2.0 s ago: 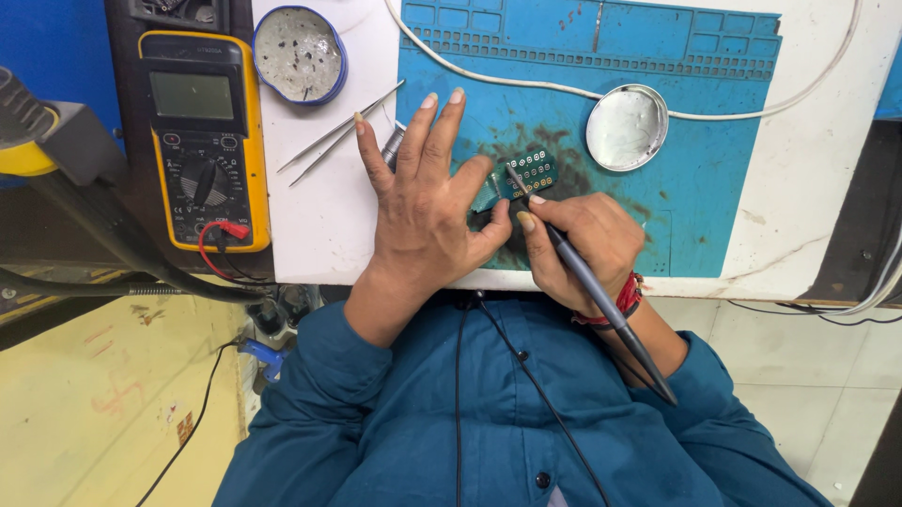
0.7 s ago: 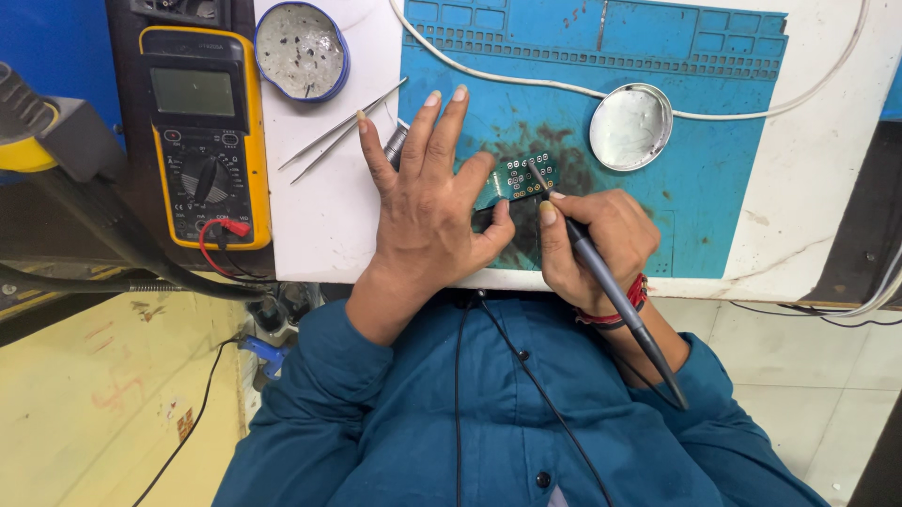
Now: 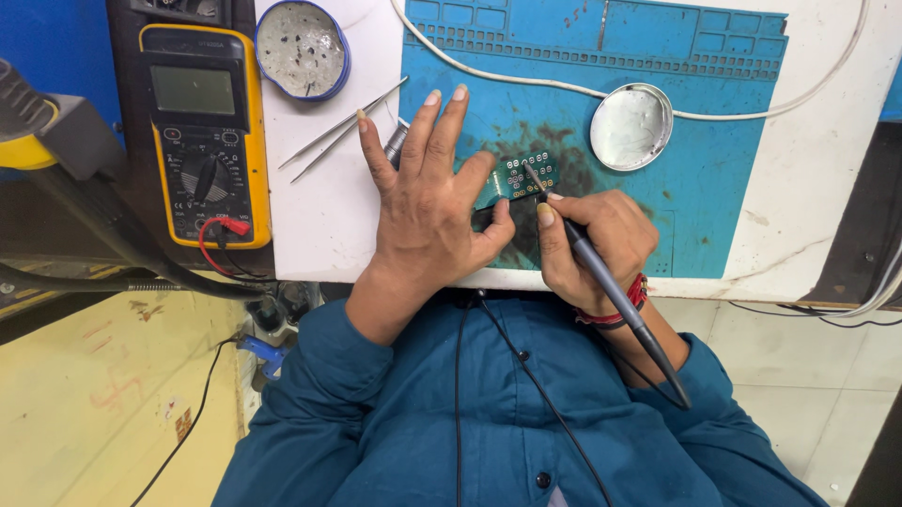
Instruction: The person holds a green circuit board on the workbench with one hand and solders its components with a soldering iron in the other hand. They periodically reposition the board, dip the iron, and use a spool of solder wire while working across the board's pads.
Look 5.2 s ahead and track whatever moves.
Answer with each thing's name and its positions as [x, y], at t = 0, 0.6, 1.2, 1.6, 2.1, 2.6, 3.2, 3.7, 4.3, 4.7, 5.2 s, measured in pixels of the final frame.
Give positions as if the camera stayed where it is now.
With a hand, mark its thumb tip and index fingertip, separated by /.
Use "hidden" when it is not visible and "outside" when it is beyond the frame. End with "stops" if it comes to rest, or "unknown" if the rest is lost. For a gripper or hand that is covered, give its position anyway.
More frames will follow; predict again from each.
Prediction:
right hand: [545, 206]/[556, 207] [533, 210]/[547, 204] [530, 213]/[542, 205] [531, 211]/[543, 203] [528, 214]/[539, 205] [529, 213]/[541, 204] [541, 207]/[552, 204] [546, 204]/[558, 203] [560, 200]/[571, 199] stops

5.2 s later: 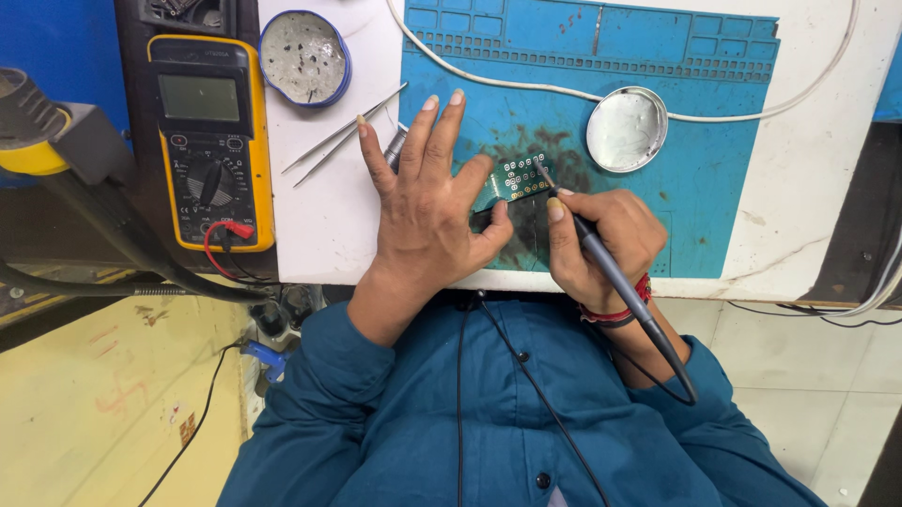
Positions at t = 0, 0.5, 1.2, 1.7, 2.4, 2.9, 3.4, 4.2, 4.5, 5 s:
green circuit board: [503, 182] [503, 181] [502, 181] [504, 182] [503, 182] [502, 180] [502, 165] stops
soldering iron: [610, 272] [608, 270] [613, 269] [591, 272] [589, 272] [601, 263] [612, 211] [623, 239] [617, 259] [615, 256]
left hand: [503, 207]/[481, 176] [502, 205]/[481, 175] [503, 205]/[481, 174] [503, 206]/[481, 175] [503, 206]/[481, 175] [501, 204]/[482, 171] [479, 184]/[485, 144] [498, 197]/[483, 158] [513, 209]/[496, 156] [514, 211]/[498, 160]
right hand: [556, 201]/[567, 202] [555, 199]/[566, 199] [559, 198]/[571, 195] [528, 213]/[542, 203] [529, 214]/[540, 205] [538, 201]/[555, 189] [572, 178]/[586, 157] [567, 188]/[577, 173] [558, 213]/[568, 205] [553, 207]/[564, 200]

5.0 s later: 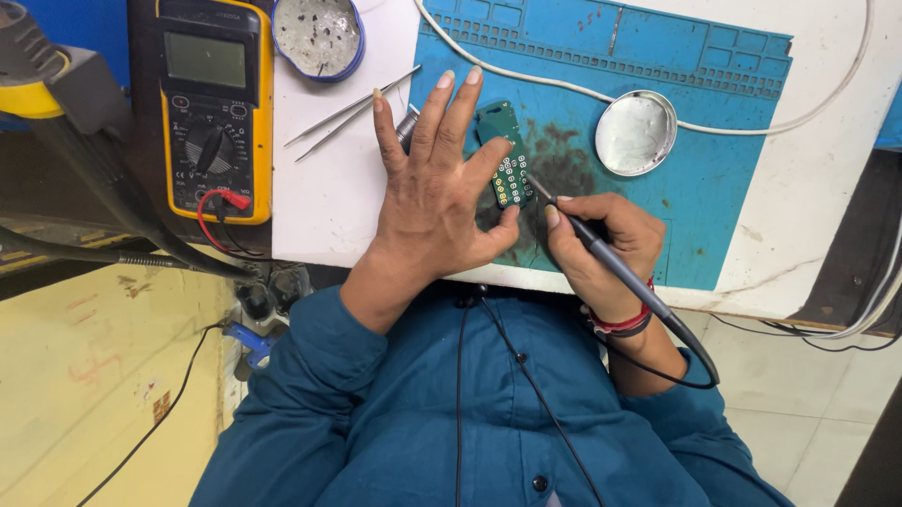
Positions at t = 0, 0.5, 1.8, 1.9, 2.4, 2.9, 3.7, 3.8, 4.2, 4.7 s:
soldering iron: [612, 262] [614, 258] [609, 250] [610, 250] [610, 249] [612, 251] [617, 245] [616, 243] [626, 238] [583, 230]
left hand: [515, 210]/[503, 157] [516, 209]/[503, 156] [517, 208]/[505, 157] [517, 208]/[505, 157] [517, 208]/[505, 157] [516, 208]/[504, 156] [501, 199]/[491, 155] [475, 185]/[478, 157] [440, 173]/[461, 147] [443, 164]/[459, 131]
right hand: [553, 209]/[565, 203] [557, 206]/[567, 198] [554, 202]/[563, 189] [552, 202]/[563, 189] [552, 199]/[564, 185] [553, 198]/[565, 183] [566, 194]/[583, 178] [563, 193]/[582, 178] [582, 191]/[593, 169] [535, 200]/[570, 155]

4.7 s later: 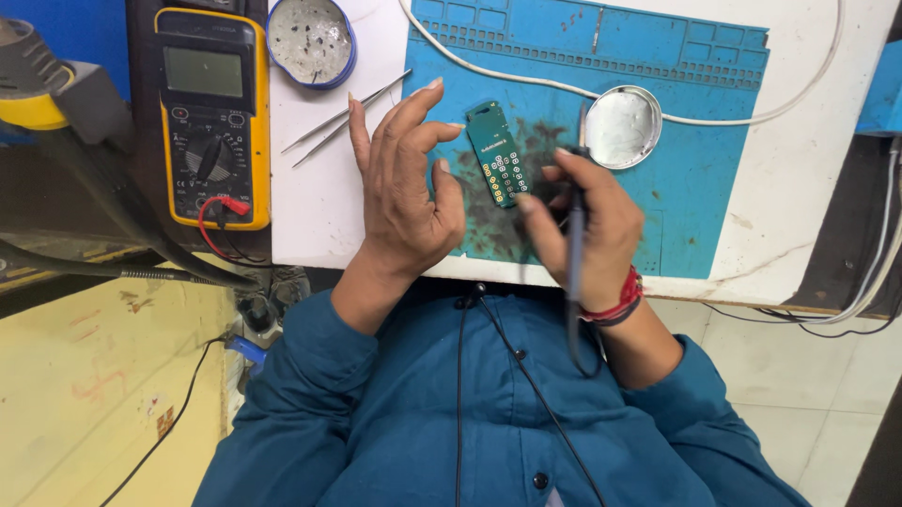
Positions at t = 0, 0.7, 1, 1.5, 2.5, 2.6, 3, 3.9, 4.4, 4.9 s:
soldering iron: [576, 225] [543, 197] [572, 218] [586, 266] [550, 222] [554, 218] [595, 224] [596, 252] [600, 249] [605, 247]
white solder wire spool: hidden [402, 131] [441, 165] [491, 214] [464, 175] [463, 178] [492, 177] stops
left hand: [437, 167]/[451, 133] [414, 142]/[392, 99] [435, 180]/[444, 153] [481, 229]/[496, 202] [465, 182]/[463, 162] [465, 185]/[463, 166] [494, 188]/[490, 159] stops
right hand: [529, 198]/[560, 153] [534, 166]/[526, 123] [536, 180]/[545, 141] [531, 235]/[556, 207] [520, 183]/[528, 150] [521, 179]/[529, 145] [564, 183]/[583, 149] [543, 202]/[556, 195] [542, 196]/[554, 192] [548, 196]/[560, 188]

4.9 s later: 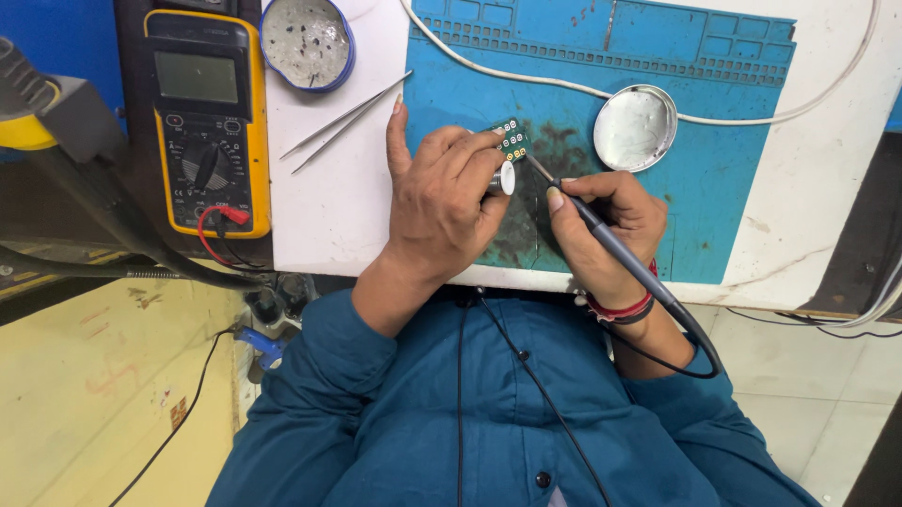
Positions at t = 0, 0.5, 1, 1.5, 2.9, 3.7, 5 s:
soldering iron: [615, 248] [611, 248] [609, 249] [604, 253] [601, 251] [598, 256] [587, 261]
right hand: [557, 194]/[569, 186] [553, 193]/[566, 186] [552, 196]/[566, 187] [548, 199]/[560, 190] [541, 202]/[553, 191] [535, 205]/[547, 195] [528, 208]/[538, 196]

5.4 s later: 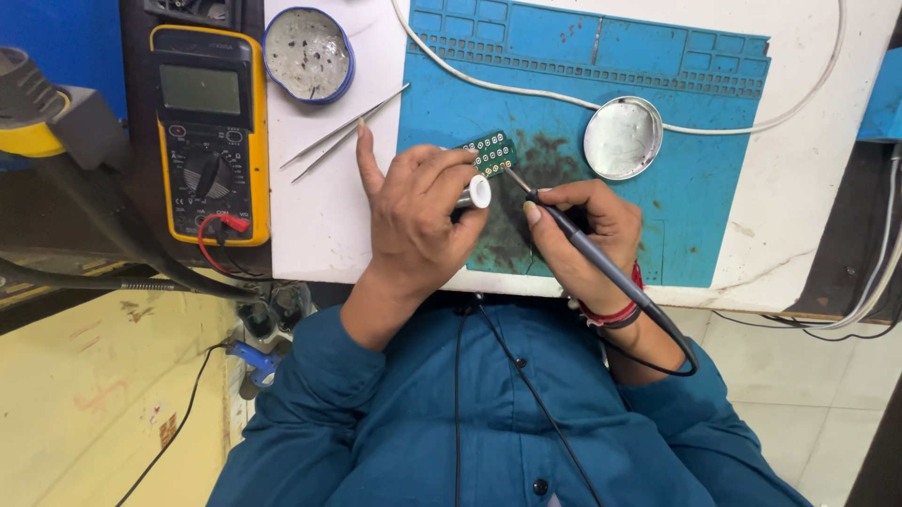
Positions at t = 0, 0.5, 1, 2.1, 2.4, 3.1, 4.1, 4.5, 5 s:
green circuit board: [486, 155] [485, 157] [485, 157] [486, 156] [477, 156] [464, 162] [473, 159] stops
soldering iron: [596, 261] [583, 263] [576, 270] [584, 264] [581, 262] [579, 261] [569, 267] [570, 271] [553, 282]
white solder wire spool: [475, 193] [474, 197] [477, 196] [476, 192] [458, 193] [481, 254] [458, 194] stops
left hand: [480, 196]/[477, 173] [476, 201]/[472, 178] [473, 200]/[475, 179] [476, 195]/[473, 174] [465, 195]/[461, 178] [502, 251]/[489, 235] [463, 187]/[455, 176] stops
right hand: [535, 208]/[546, 196] [520, 214]/[528, 203] [514, 219]/[523, 209] [522, 213]/[532, 202] [522, 212]/[532, 202] [515, 225]/[531, 200] [520, 217]/[535, 198] [515, 221]/[526, 210] [503, 223]/[515, 214]

